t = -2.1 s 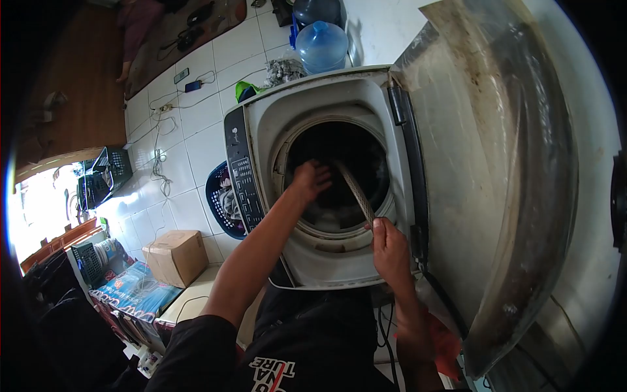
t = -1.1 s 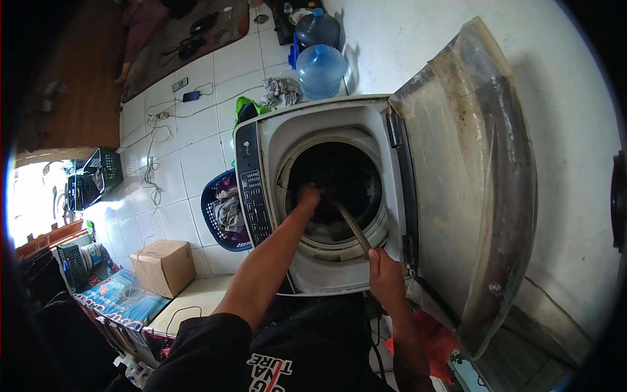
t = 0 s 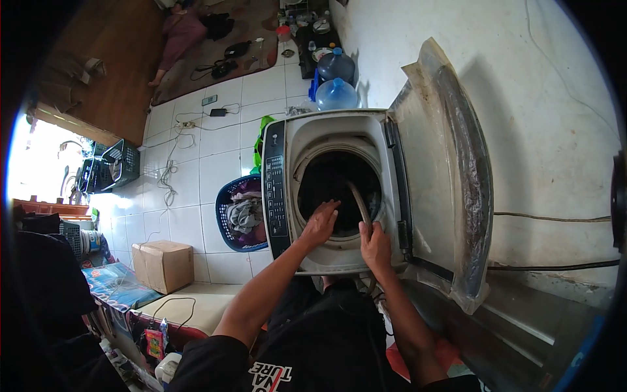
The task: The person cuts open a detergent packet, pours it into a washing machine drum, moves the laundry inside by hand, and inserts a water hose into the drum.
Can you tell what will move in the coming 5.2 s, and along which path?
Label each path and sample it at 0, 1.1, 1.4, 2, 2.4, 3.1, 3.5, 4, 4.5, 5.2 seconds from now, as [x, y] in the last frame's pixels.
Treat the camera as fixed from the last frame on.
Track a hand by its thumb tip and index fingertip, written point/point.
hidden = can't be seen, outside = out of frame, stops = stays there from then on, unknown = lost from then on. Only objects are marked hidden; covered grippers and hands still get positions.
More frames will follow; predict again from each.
grey-brown water hose: [362, 206] [366, 201] [355, 206] [341, 218] [344, 219] [371, 218] [374, 215] [369, 218] [377, 208] [357, 224]
left hand: [334, 209]/[338, 200] [335, 214]/[335, 206] [338, 231]/[338, 221] [336, 227]/[334, 225] [334, 225]/[332, 222] [333, 220]/[332, 215] [319, 204]/[323, 200] [306, 195]/[319, 196] unknown
right hand: [364, 221]/[369, 228] [367, 231]/[371, 234] [361, 231]/[365, 233] [347, 231]/[351, 232] [348, 230]/[355, 234] [371, 226]/[375, 223] [374, 225]/[381, 216] [371, 228]/[375, 218] [376, 220]/[384, 209] [365, 233]/[367, 223]

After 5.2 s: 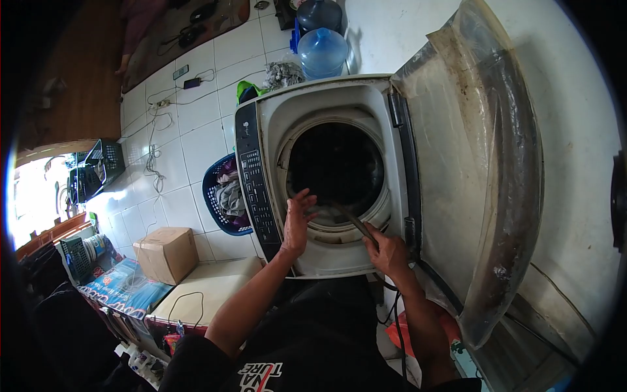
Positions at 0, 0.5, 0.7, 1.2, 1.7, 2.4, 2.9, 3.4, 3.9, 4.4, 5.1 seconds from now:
grey-brown water hose: [358, 224] [357, 228] [359, 229] [362, 227] [343, 227] [348, 215] [360, 204] [378, 198] [358, 200] [346, 211] [353, 212]
left hand: [290, 197]/[308, 188] [289, 196]/[308, 187] [289, 197]/[308, 188] [291, 196]/[309, 187] [290, 196]/[303, 185] [343, 237]/[332, 211] [341, 248]/[334, 247] stops
right hand: [367, 235]/[369, 221] [365, 239]/[364, 223] [366, 237]/[366, 224] [367, 234]/[368, 220] [350, 241]/[352, 222] [354, 239]/[360, 224] [366, 237]/[373, 223] [378, 231]/[385, 220] [366, 233]/[373, 220] [355, 234]/[360, 219] [357, 229]/[363, 215]

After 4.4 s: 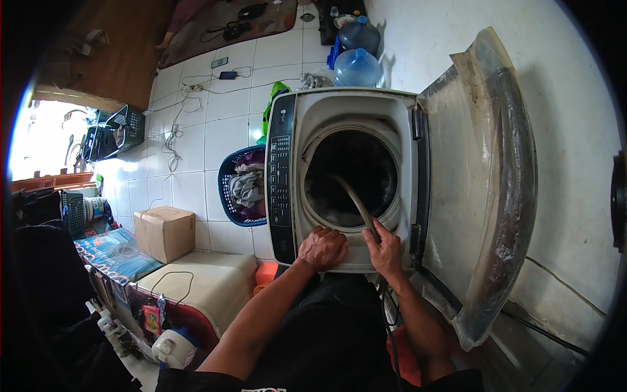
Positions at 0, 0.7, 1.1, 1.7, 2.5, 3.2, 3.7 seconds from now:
grey-brown water hose: [360, 206] [366, 210] [372, 204] [374, 205] stops
right hand: [365, 228]/[371, 217] [367, 225]/[374, 214] [373, 224]/[380, 213] [375, 230]/[382, 218] stops

